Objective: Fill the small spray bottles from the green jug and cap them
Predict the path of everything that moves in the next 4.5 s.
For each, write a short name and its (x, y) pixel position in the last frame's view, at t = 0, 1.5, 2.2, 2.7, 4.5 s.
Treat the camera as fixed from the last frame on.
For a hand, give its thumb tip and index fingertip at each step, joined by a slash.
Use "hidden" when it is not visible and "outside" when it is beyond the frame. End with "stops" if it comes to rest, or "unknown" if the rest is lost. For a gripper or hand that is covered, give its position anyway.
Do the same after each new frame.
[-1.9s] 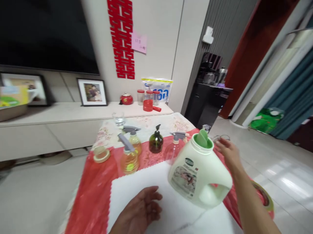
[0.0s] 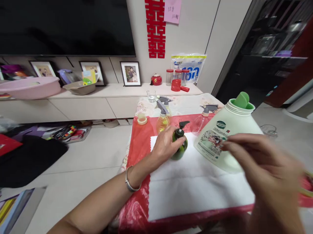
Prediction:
black pump cap with tube: (181, 129) (178, 136) (178, 139) (193, 133) (165, 138)
left hand: (183, 136)/(182, 134) (183, 153)/(174, 137) (183, 154)/(174, 136) (186, 159)/(175, 138) (171, 140)/(168, 132)

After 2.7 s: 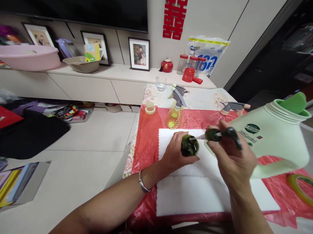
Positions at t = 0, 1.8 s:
black pump cap with tube: (219, 135) (180, 134)
left hand: (199, 159)/(190, 135) (188, 138)/(183, 128)
right hand: (208, 141)/(220, 122) (282, 157)/(283, 137)

